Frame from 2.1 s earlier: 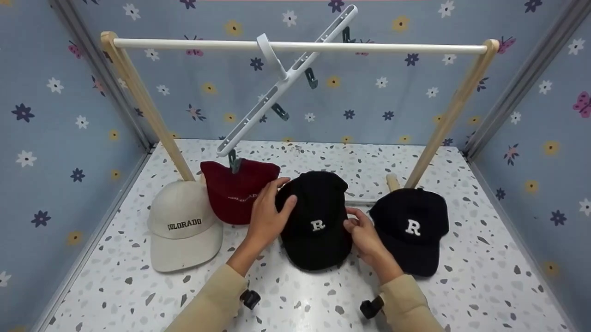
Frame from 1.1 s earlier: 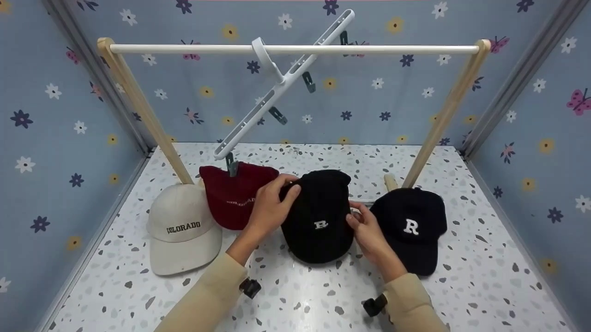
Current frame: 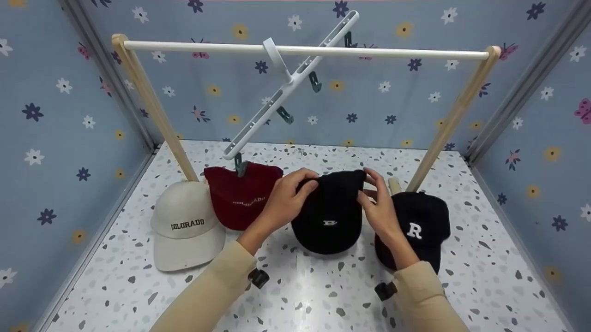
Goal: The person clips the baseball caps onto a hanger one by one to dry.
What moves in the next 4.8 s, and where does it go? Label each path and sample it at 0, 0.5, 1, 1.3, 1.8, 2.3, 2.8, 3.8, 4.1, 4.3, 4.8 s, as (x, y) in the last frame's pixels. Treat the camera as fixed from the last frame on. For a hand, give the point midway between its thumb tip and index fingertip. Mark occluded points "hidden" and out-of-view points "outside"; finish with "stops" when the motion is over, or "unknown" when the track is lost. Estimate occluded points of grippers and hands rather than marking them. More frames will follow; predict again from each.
black baseball cap with white R: (327, 211) (323, 213) (326, 208) (330, 199) (329, 189) (326, 180) (323, 177) (315, 171) (316, 168) stops
left hand: (312, 176) (319, 175) (321, 169) (319, 159) (313, 148) (309, 141) (303, 136) (288, 130) (282, 127) (277, 121) (276, 114)
right hand: (354, 176) (340, 170) (340, 166) (339, 156) (334, 144) (330, 136) (326, 132) (311, 123) stops

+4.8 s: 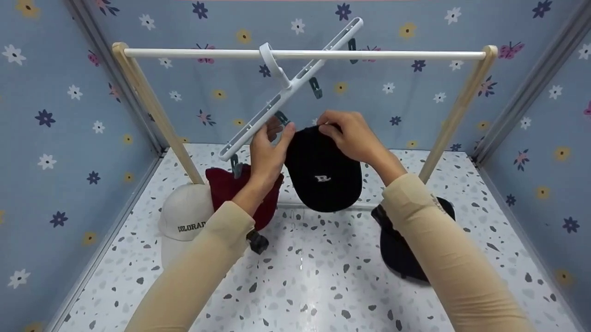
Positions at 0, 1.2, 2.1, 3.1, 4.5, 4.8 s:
black baseball cap with white R: (323, 170) (318, 173) (313, 174) (309, 174) (300, 169) (298, 169)
white plastic hanger with green clips: (292, 88) (295, 92) (297, 99) (301, 100) (292, 97) (289, 97)
left hand: (280, 116) (278, 118) (277, 118) (277, 127) (270, 126) (266, 129)
right hand: (312, 123) (309, 128) (302, 130) (297, 127) (316, 139) (322, 143)

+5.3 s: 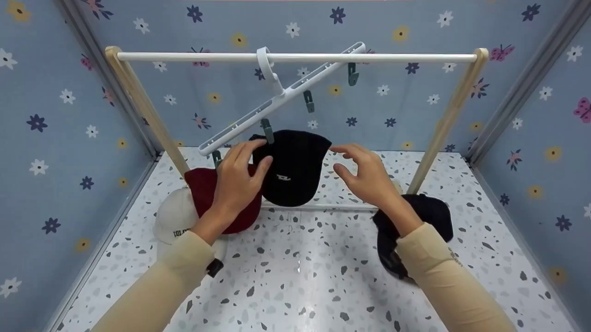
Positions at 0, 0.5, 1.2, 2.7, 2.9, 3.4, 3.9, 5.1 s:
dark navy baseball cap with white R: (425, 224) (425, 224) (425, 224) (425, 224) (425, 224) (425, 224) (401, 234) (407, 234)
left hand: (262, 145) (268, 164) (255, 178) (272, 198) (278, 198) (290, 199) (302, 201) (313, 204)
right hand: (326, 153) (332, 162) (330, 176) (364, 190) (375, 191) (396, 193) (411, 193) (425, 193)

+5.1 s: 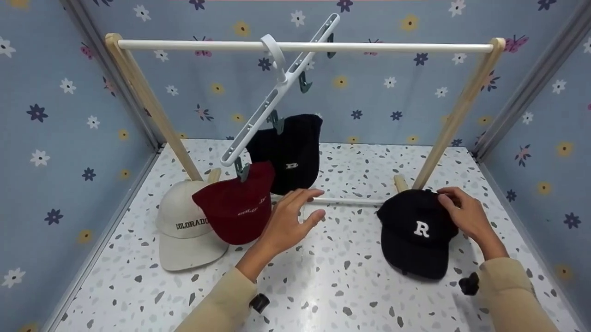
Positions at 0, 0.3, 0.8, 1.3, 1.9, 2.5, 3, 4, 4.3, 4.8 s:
dark navy baseball cap with white R: (417, 231) (418, 233) (416, 236) (412, 239) (406, 238) (399, 235) (390, 229) (368, 223) (363, 221) (357, 220)
left hand: (317, 198) (318, 198) (317, 200) (318, 200) (318, 200) (319, 198) (322, 197) (332, 184) (334, 181) (336, 181)
right hand: (431, 188) (432, 190) (430, 194) (426, 196) (419, 192) (409, 190) (398, 188) (371, 186) (365, 184) (361, 183)

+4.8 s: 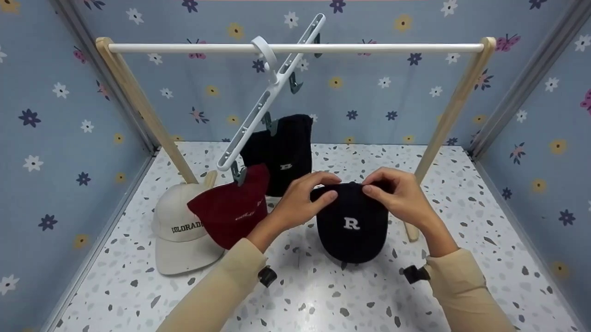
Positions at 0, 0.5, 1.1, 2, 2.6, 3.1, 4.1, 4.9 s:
dark navy baseball cap with white R: (351, 221) (349, 221) (346, 217) (346, 193) (347, 172) (348, 162) (346, 143) (344, 134)
left hand: (332, 182) (335, 182) (335, 182) (336, 158) (334, 134) (331, 123) (323, 102) (312, 91)
right hand: (356, 183) (355, 182) (353, 181) (355, 158) (352, 132) (350, 120) (345, 98) (337, 85)

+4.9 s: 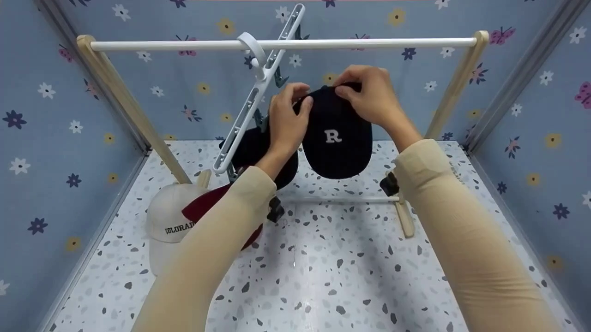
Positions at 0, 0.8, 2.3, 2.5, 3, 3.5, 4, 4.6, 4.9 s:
black baseball cap with white R: (256, 150) (256, 150) (250, 148) (248, 148) (246, 154) (245, 153) (238, 154) stops
dark navy baseball cap with white R: (337, 132) (340, 132) (337, 138) (337, 140) (337, 148) (336, 156) (333, 159) (332, 165) (332, 166)
white plastic hanger with green clips: (260, 87) (256, 88) (267, 85) (268, 87) (270, 91) stops
left hand: (303, 88) (276, 85) (290, 78) (293, 81) (297, 88) (298, 91) (297, 95) (298, 98) (298, 100)
right hand: (329, 82) (327, 83) (326, 90) (326, 92) (329, 102) (327, 110) (323, 113) (323, 120) (321, 122)

